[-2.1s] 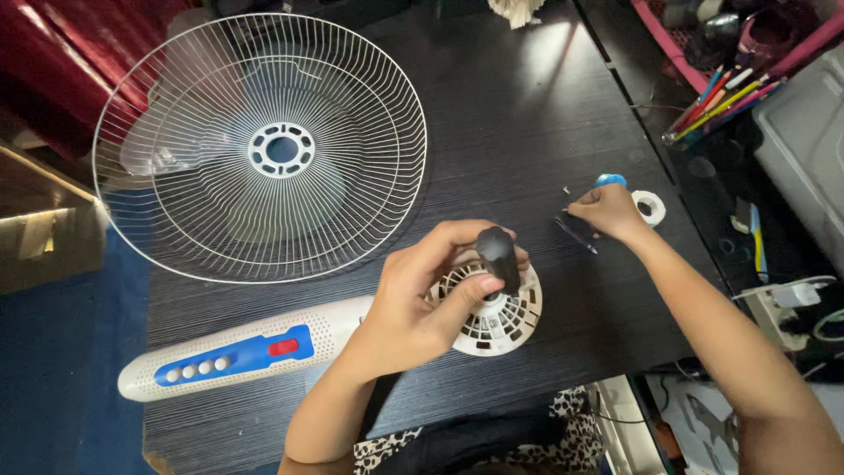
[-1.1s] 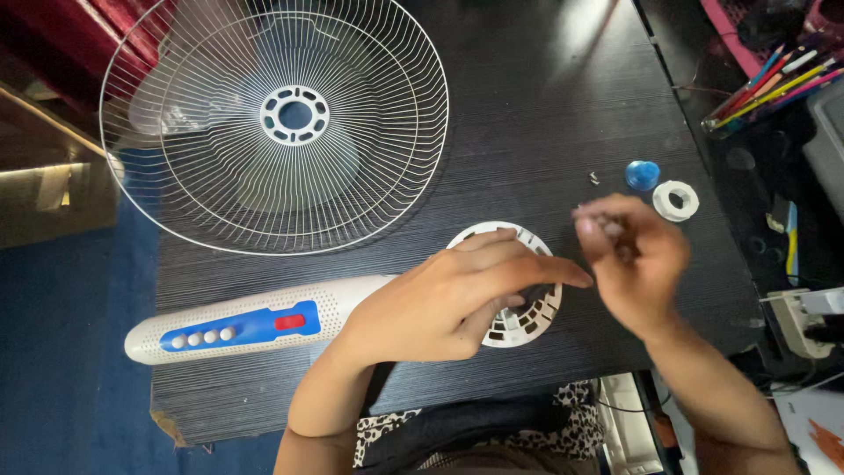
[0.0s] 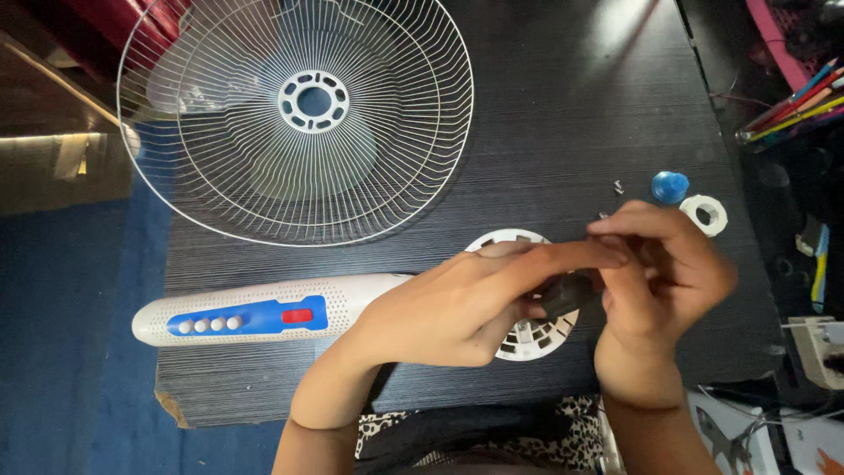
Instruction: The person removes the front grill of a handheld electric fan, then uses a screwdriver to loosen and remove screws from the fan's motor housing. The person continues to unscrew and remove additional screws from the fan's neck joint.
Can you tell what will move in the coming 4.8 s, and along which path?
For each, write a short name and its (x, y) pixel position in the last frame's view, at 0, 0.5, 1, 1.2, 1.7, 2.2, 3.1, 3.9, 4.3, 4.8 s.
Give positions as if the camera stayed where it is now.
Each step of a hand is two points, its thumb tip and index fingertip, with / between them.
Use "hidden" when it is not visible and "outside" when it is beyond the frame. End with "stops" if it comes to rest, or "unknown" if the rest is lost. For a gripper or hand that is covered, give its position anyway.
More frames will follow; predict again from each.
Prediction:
black-handled screwdriver: (561, 297) (557, 299) (557, 300) (568, 300) (560, 299) (542, 333) (553, 312) (549, 294) (562, 287) (546, 298)
left hand: (524, 315)/(604, 255) (527, 309)/(591, 273) (519, 308)/(589, 274) (531, 311)/(593, 278) (534, 319)/(570, 267) (537, 347)/(532, 315) (532, 320)/(536, 268) (536, 316)/(546, 275) (549, 310)/(556, 273) (545, 315)/(558, 280)
right hand: (605, 240)/(601, 232) (632, 236)/(632, 225) (620, 223)/(618, 224) (627, 223)/(626, 222) (540, 318)/(562, 257) (543, 339)/(536, 305) (534, 315)/(595, 301) (557, 315)/(567, 270) (586, 304)/(600, 262) (564, 348)/(575, 298)

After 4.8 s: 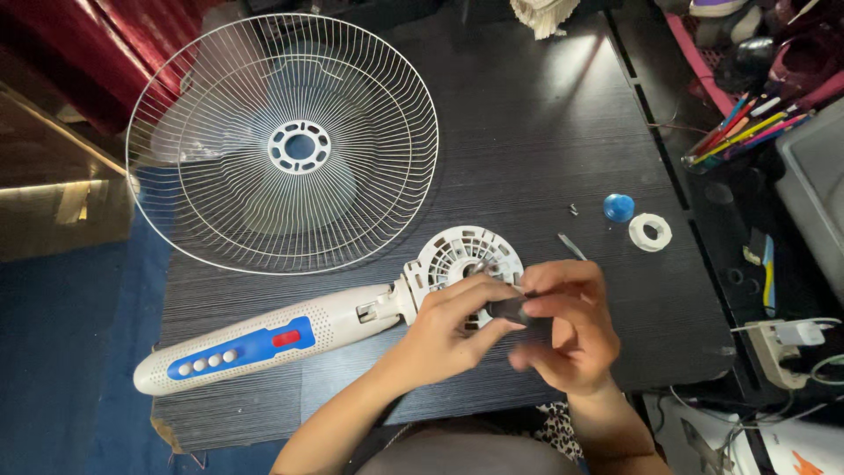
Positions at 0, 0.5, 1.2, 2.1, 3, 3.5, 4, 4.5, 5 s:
black-handled screwdriver: (508, 307) (514, 321) (507, 322) (496, 297) (389, 274) (387, 275) (397, 274) (402, 271) (402, 262)
small metal screw: hidden hidden hidden hidden hidden (528, 252) (571, 203) stops
left hand: (510, 325)/(520, 292) (505, 332)/(502, 301) (505, 334)/(501, 300) (501, 319)/(499, 281) (417, 283)/(403, 267) (416, 286)/(403, 268) (426, 286)/(414, 267) (429, 281)/(419, 260) (428, 272)/(419, 252)
right hand: (522, 349)/(530, 304) (498, 347)/(501, 301) (502, 344)/(507, 302) (534, 312)/(530, 281) (487, 312)/(495, 305) (537, 266)/(543, 249) (577, 207)/(584, 207) (587, 199)/(589, 194) (568, 210)/(568, 201)

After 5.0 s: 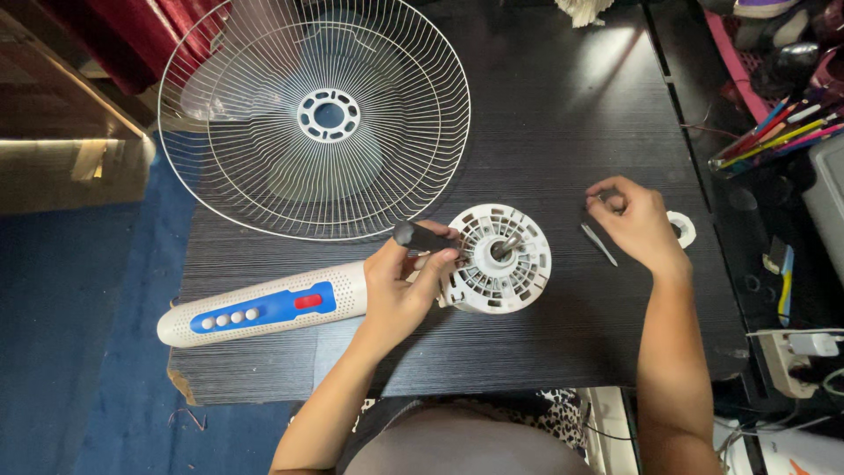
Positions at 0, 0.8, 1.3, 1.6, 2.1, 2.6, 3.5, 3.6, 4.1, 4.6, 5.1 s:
black-handled screwdriver: (427, 240) (490, 243) (488, 243) (484, 241) (490, 240) (501, 249) (486, 262) (486, 267) (483, 271) (488, 261) (476, 269)
left hand: (452, 253)/(445, 232) (492, 266)/(490, 239) (488, 263)/(487, 235) (487, 259)/(486, 234) (505, 260)/(474, 246) (503, 279)/(493, 242) (489, 279)/(477, 250) (484, 288)/(485, 251) (486, 288)/(489, 261) (482, 281)/(477, 256) (493, 283)/(482, 248)
right hand: (592, 204)/(592, 195) (600, 186)/(600, 179) (590, 189)/(596, 189) (611, 199)/(609, 198) (600, 195)/(603, 177) (489, 262)/(514, 230) (493, 271)/(488, 244) (496, 273)/(482, 251) (484, 282)/(481, 260) (486, 281)/(490, 265) (477, 295)/(479, 263)

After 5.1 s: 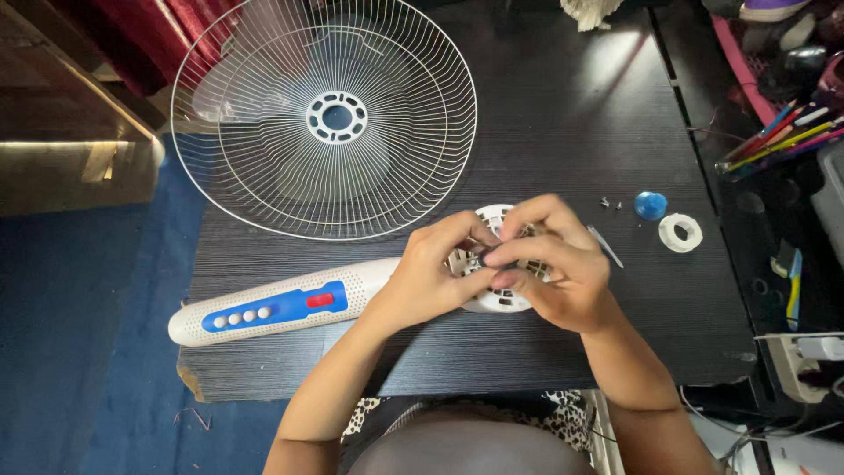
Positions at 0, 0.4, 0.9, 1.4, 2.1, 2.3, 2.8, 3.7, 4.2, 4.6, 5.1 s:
black-handled screwdriver: (489, 259) (508, 243) (507, 245) (508, 241) (503, 245) (501, 247) (506, 247) (502, 207) (473, 222) (551, 233) (558, 236)
left hand: (506, 273)/(495, 239) (509, 260)/(506, 224) (526, 261)/(507, 233) (519, 258)/(503, 226) (448, 267)/(457, 279) (454, 262)/(428, 291) (444, 250)/(458, 274) (445, 252)/(433, 287) (445, 253)/(429, 293) stops
right hand: (491, 283)/(494, 252) (515, 257)/(518, 233) (512, 256)/(520, 228) (525, 241)/(523, 223) (521, 247)/(520, 231) (525, 243)/(519, 230) (533, 245)/(524, 234) (482, 247)/(478, 235) (475, 271)/(479, 257) (480, 262)/(485, 254) (483, 260)/(486, 254)

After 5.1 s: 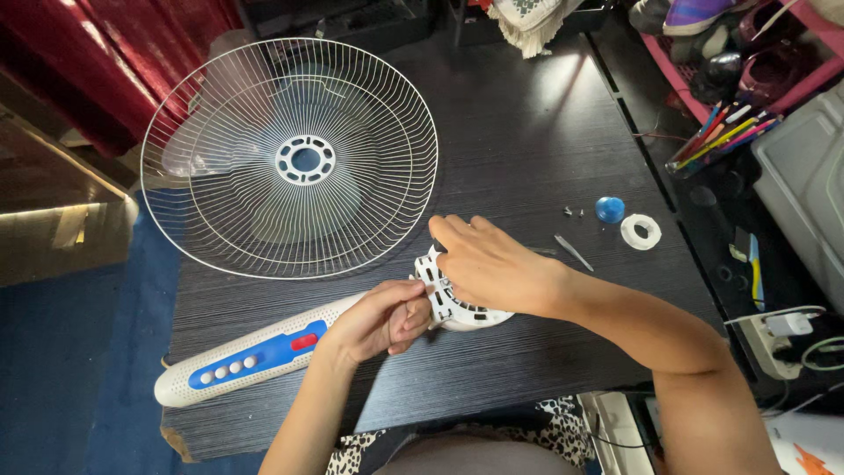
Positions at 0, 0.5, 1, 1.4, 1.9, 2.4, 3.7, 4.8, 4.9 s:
black-handled screwdriver: (527, 249) (523, 247) (584, 141) (593, 167) (600, 188) (585, 323) (436, 355) (439, 343) (436, 342)
white fan body with motor housing and blue button panel: (347, 318) (350, 316) (351, 318) (368, 314) (368, 314) (367, 325) (374, 327) (381, 341) (381, 343)
small metal screw: hidden hidden (551, 194) (569, 208) (568, 229) stops
left hand: (418, 279)/(406, 316) (416, 281)/(408, 313) (401, 283)/(420, 290) (335, 285)/(363, 278) (293, 309)/(290, 288) (399, 341)/(382, 286) (406, 345)/(392, 285) (415, 358)/(420, 314) (415, 358)/(420, 316)
right hand: (461, 280)/(463, 274) (458, 284)/(457, 272) (564, 211)/(570, 193) (572, 229)/(581, 220) (582, 211)/(585, 202) (579, 338)/(593, 307) (439, 401)/(465, 409) (443, 327)/(450, 355) (432, 343)/(455, 362)

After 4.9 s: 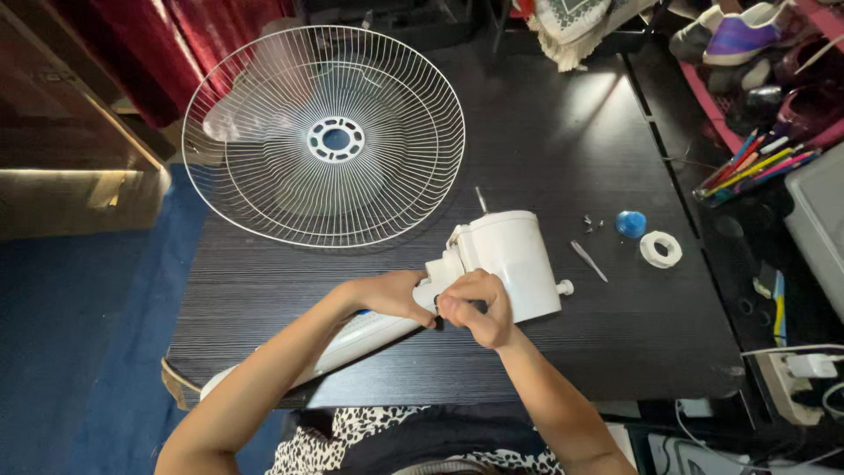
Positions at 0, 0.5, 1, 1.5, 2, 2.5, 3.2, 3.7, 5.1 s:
black-handled screwdriver: (455, 305) (450, 307) (450, 299) (448, 298) (466, 295) (439, 302) stops
left hand: (430, 328)/(437, 293) (425, 328)/(402, 304) (444, 319)/(447, 305) (445, 314)/(450, 286) (455, 307)/(457, 294) (456, 315)/(460, 294) (438, 315)/(445, 301) (450, 314)/(446, 285) (457, 316)/(457, 288)
right hand: (451, 304)/(471, 327) (450, 281)/(459, 319) (426, 299)/(441, 316) (433, 308)/(443, 281) (458, 301)/(447, 275) (475, 298)/(482, 328) (444, 307)/(472, 321) (443, 307)/(449, 283) (466, 324)/(458, 301)

